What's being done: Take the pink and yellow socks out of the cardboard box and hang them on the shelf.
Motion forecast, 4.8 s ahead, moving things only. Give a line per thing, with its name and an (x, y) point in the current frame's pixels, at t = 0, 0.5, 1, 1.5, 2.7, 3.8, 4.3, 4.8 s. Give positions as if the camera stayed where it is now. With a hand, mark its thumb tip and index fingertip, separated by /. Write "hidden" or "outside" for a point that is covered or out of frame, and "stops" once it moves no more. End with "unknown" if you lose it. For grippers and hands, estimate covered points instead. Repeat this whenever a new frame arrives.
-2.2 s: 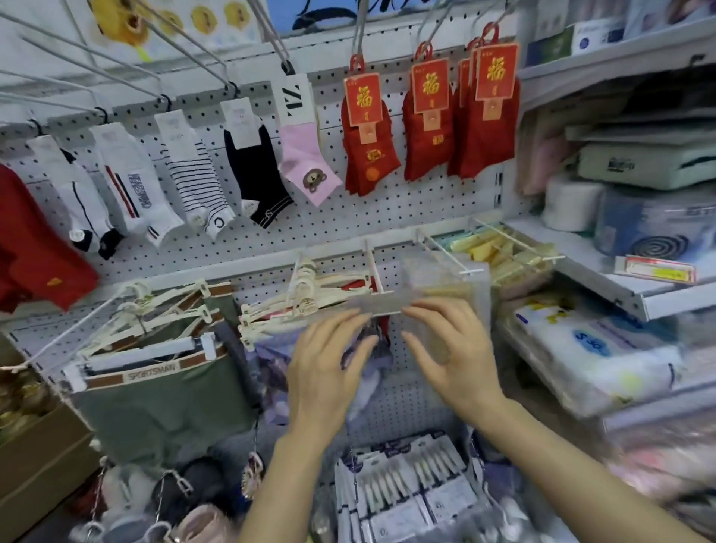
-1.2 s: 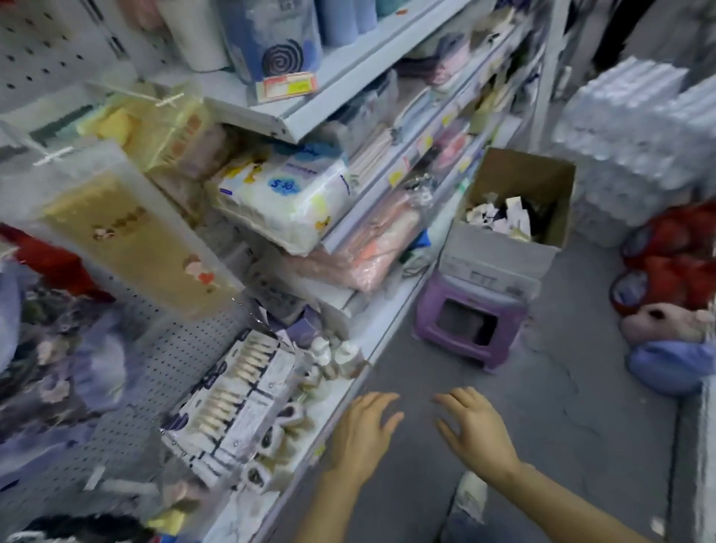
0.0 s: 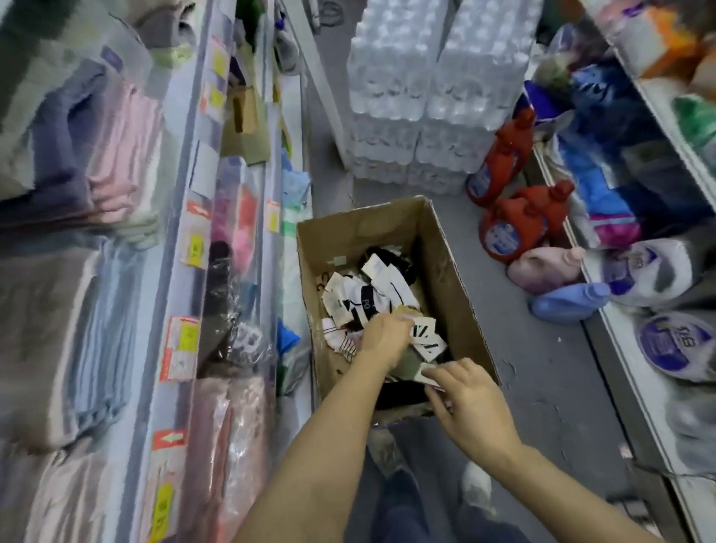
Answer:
pink bear sock with ZL tag: (418, 330) (389, 300) (373, 274) (346, 281) outside hidden hidden hidden
yellow bear sock with ZL tag: hidden (413, 320) (399, 328) (399, 295) outside hidden hidden hidden
left hand: (404, 331)/(406, 322) (380, 288)/(378, 288) (359, 271)/(356, 274) (336, 268)/(330, 258) unknown
right hand: (430, 392)/(426, 380) (428, 352)/(430, 336) (426, 340)/(427, 335) (416, 310)/(420, 304) unknown

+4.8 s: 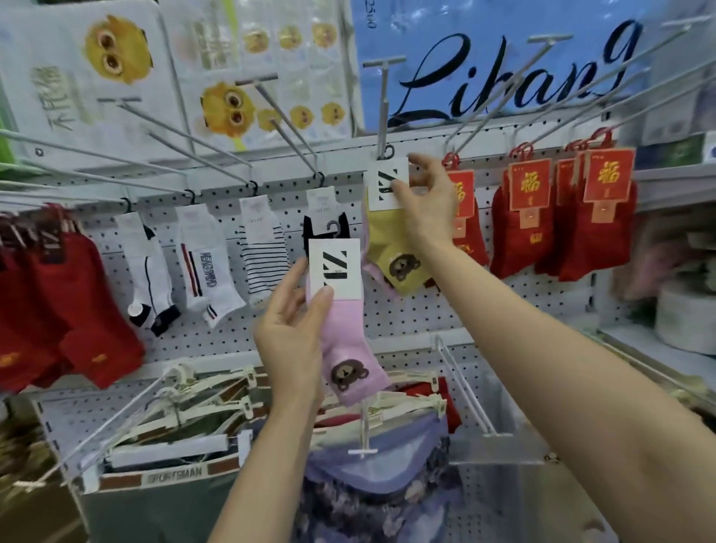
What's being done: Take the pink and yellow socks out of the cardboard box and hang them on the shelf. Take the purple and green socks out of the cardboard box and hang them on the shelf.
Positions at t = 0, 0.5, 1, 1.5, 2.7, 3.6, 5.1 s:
pink bear sock with ZL tag: (345, 322) (375, 292) (402, 240) (387, 236) (390, 238) (390, 238) hidden
yellow bear sock with ZL tag: (392, 231) (405, 249) hidden hidden hidden hidden hidden
left hand: (331, 291)/(303, 255) (360, 260)/(336, 231) (384, 176)/(367, 149) (383, 139)/(382, 134) (402, 289)/(389, 271) outside outside
right hand: (394, 183)/(405, 157) (406, 184)/(407, 173) (415, 189)/(426, 168) (392, 178)/(399, 157) (463, 265)/(460, 250) outside unknown

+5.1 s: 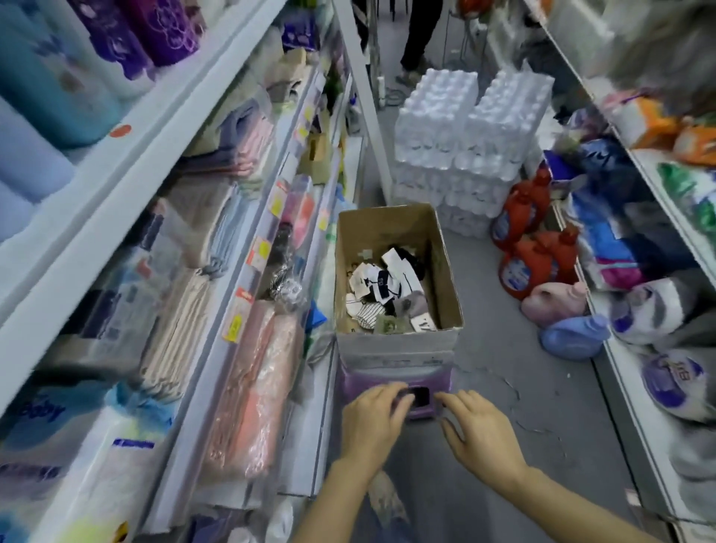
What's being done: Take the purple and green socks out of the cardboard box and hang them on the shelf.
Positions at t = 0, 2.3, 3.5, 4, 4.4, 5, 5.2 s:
purple bear sock with ZL tag: (415, 308) hidden (362, 222) (274, 355) hidden hidden hidden
green bear sock with ZL tag: (394, 325) (422, 277) (405, 223) (333, 294) outside hidden hidden
left hand: (408, 393)/(405, 389) (426, 302)/(429, 314) (336, 226)/(331, 215) (229, 326)/(155, 310) outside unknown
right hand: (442, 427)/(437, 403) (433, 291)/(430, 283) (414, 204)/(409, 191) (340, 268)/(324, 226) outside unknown

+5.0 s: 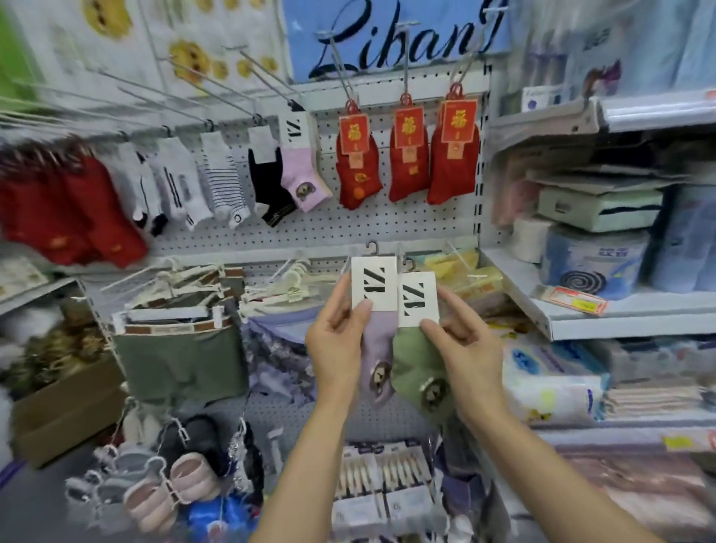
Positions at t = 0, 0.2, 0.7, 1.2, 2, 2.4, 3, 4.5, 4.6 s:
purple bear sock with ZL tag: (378, 329) (332, 290) (261, 233) (269, 209) (294, 181) (291, 158) (287, 161) (246, 192) (246, 192)
green bear sock with ZL tag: (420, 347) (375, 304) (307, 213) (295, 149) hidden hidden hidden hidden hidden
left hand: (369, 302)/(346, 271) (325, 265)/(302, 235) (256, 212)/(234, 184) (262, 189)/(242, 164) (284, 159)/(269, 140) (270, 93)/(263, 74) (269, 86)/(269, 80) (277, 419)/(284, 396) (283, 455)/(291, 432)
right hand: (424, 322)/(438, 285) (382, 278)/(393, 242) (313, 189)/(327, 160) (299, 134)/(307, 102) (294, 146)/(301, 124) (295, 126)/(307, 99) (293, 125)/(304, 109) (307, 433)/(324, 415) (311, 471)/(327, 454)

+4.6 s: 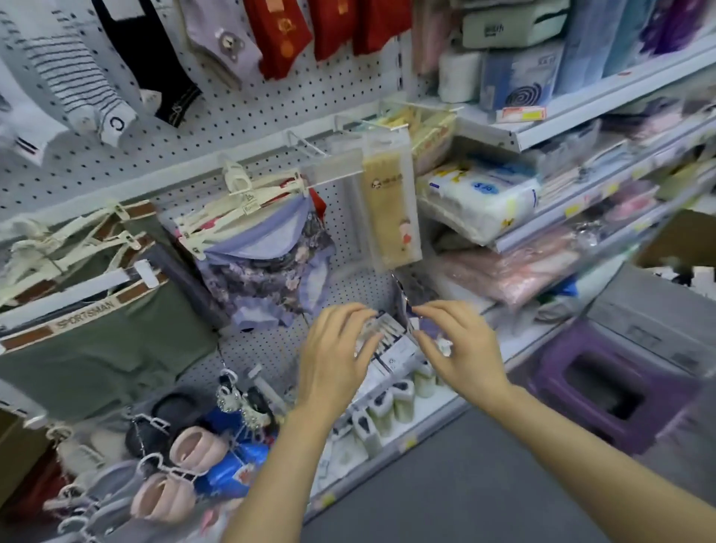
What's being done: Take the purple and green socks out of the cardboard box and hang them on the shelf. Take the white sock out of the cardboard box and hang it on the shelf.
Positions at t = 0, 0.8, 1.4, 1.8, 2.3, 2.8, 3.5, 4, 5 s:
white sock with black trim: hidden hidden (704, 299) (704, 299) (704, 299) (704, 299) (666, 284) (673, 287) outside
white sock with black trim: hidden hidden hidden hidden hidden hidden (692, 292) (687, 288) outside
left hand: (379, 331)/(369, 313) (566, 468)/(565, 453) (668, 344)/(668, 339) (675, 263)/(678, 258) (665, 285)/(677, 288) (680, 297)/(680, 290) (664, 288)/(646, 291) (670, 281)/(661, 281) (702, 200)/(685, 190)
right hand: (419, 324)/(419, 308) (608, 492)/(616, 471) (713, 402)/outside outside outside (703, 306)/(708, 302) (697, 298)/(715, 295) (688, 285)/(695, 285) outside

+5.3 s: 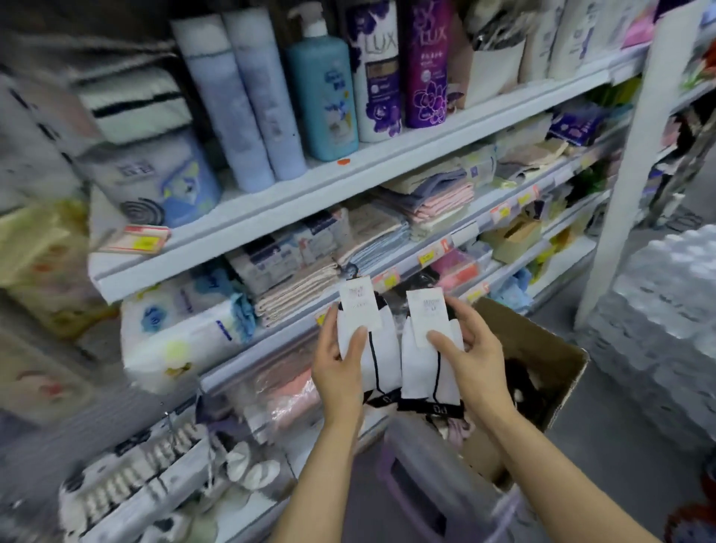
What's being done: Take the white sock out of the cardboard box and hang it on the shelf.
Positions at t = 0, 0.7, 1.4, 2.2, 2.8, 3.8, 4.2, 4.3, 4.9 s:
white sock with black trim: (373, 343) outside outside hidden hidden outside outside outside outside
white sock with black trim: (430, 354) (26, 502) outside hidden hidden hidden hidden hidden hidden
left hand: (362, 326)/(336, 305) outside unknown
right hand: (431, 332)/(441, 297) outside outside unknown

